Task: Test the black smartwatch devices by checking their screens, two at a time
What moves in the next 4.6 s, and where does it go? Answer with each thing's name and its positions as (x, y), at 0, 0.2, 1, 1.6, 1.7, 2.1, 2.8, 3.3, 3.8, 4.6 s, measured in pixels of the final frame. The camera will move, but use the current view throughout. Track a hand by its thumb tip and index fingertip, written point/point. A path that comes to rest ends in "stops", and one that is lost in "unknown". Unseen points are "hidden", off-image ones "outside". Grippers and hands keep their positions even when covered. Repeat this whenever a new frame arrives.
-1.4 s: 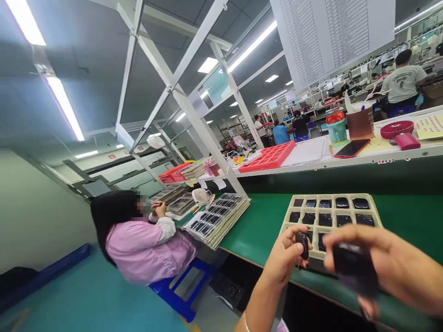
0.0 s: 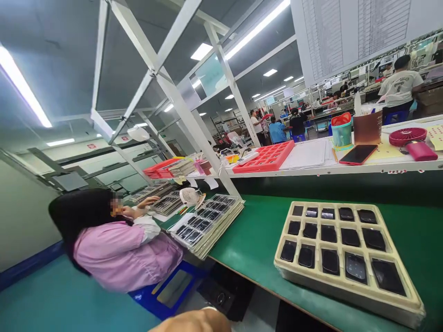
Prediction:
black smartwatch body: hidden (272, 284) (309, 237) (312, 214) (315, 211) (317, 212) (315, 211) stops
black smartwatch body: hidden (393, 213) (353, 218) (336, 212) stops

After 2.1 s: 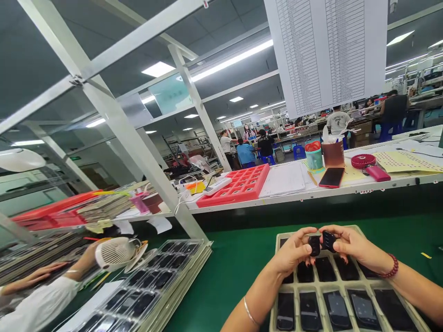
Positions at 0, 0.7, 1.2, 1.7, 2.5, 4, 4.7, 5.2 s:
left hand: (314, 249)/(317, 232) (311, 250)/(314, 235) (315, 252)/(313, 236) (312, 246)/(313, 231) (311, 249)/(311, 235) (312, 251)/(311, 239) (312, 247)/(312, 233) (309, 245)/(312, 231)

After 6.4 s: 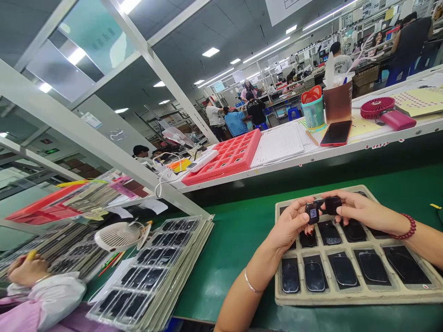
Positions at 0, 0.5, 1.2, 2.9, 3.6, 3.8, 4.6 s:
black smartwatch body: hidden hidden hidden (304, 210) (304, 210) (303, 209) (295, 202)
left hand: (312, 215)/(314, 201) (312, 214)/(313, 202) (314, 212)/(310, 199) (194, 217)/(186, 217) (301, 211)/(301, 205) (306, 213)/(304, 205) (300, 202)/(301, 195)
right hand: (332, 212)/(318, 197) (331, 211)/(318, 197) (332, 210)/(319, 200) (325, 204)/(321, 204) (318, 204)/(320, 206) (324, 208)/(322, 204) (320, 210)/(316, 204)

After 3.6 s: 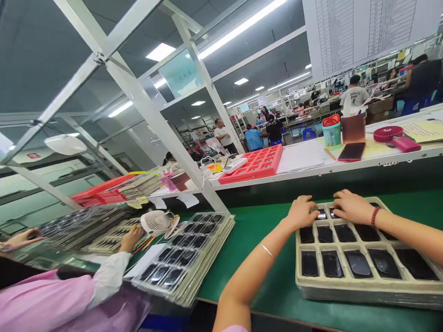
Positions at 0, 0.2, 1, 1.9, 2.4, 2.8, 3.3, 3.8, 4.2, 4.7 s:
black smartwatch body: (321, 214) (319, 213) (314, 204) (319, 207) (319, 208) (319, 207) (318, 204) (304, 211) (321, 210) (329, 203)
black smartwatch body: (336, 212) (336, 212) (336, 212) (336, 212) (336, 212) (336, 212) (336, 212) (336, 212) (345, 197) (347, 198)
left hand: (318, 214)/(318, 209) (322, 216)/(320, 210) (318, 203)/(318, 199) (318, 205)/(318, 199) (319, 204)/(317, 200) (318, 204)/(317, 200) (317, 201)/(318, 199) (307, 210)/(310, 206) (326, 208)/(324, 205) (328, 201)/(328, 192)
right hand: (333, 210)/(335, 212) (338, 214)/(337, 211) (335, 215)/(331, 210) (336, 214)/(330, 209) (336, 208)/(329, 204) (335, 210)/(324, 210) (336, 205)/(327, 202) (337, 214)/(338, 211) (341, 195)/(340, 194) (348, 196)/(338, 191)

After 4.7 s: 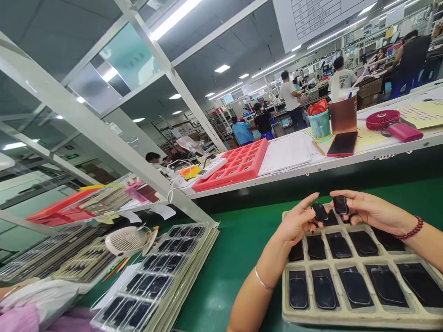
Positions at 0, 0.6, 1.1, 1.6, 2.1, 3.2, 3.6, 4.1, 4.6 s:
black smartwatch body: (341, 205) (338, 208) (346, 213) (343, 212) (342, 212) (341, 213) (340, 213) (341, 214) (341, 209)
left hand: (319, 212)/(319, 196) (324, 220)/(323, 203) (321, 211)/(324, 211) (324, 220)/(324, 209) (324, 221)/(325, 211) (325, 224)/(321, 211) (322, 224)/(322, 210) (321, 213)/(321, 205) (323, 224)/(322, 205)
right hand: (342, 204)/(330, 195) (338, 210)/(327, 201) (338, 206)/(334, 211) (336, 215)/(331, 210) (335, 215)/(329, 211) (340, 222)/(328, 209) (338, 221)/(328, 211) (337, 214)/(328, 211) (339, 220)/(329, 207)

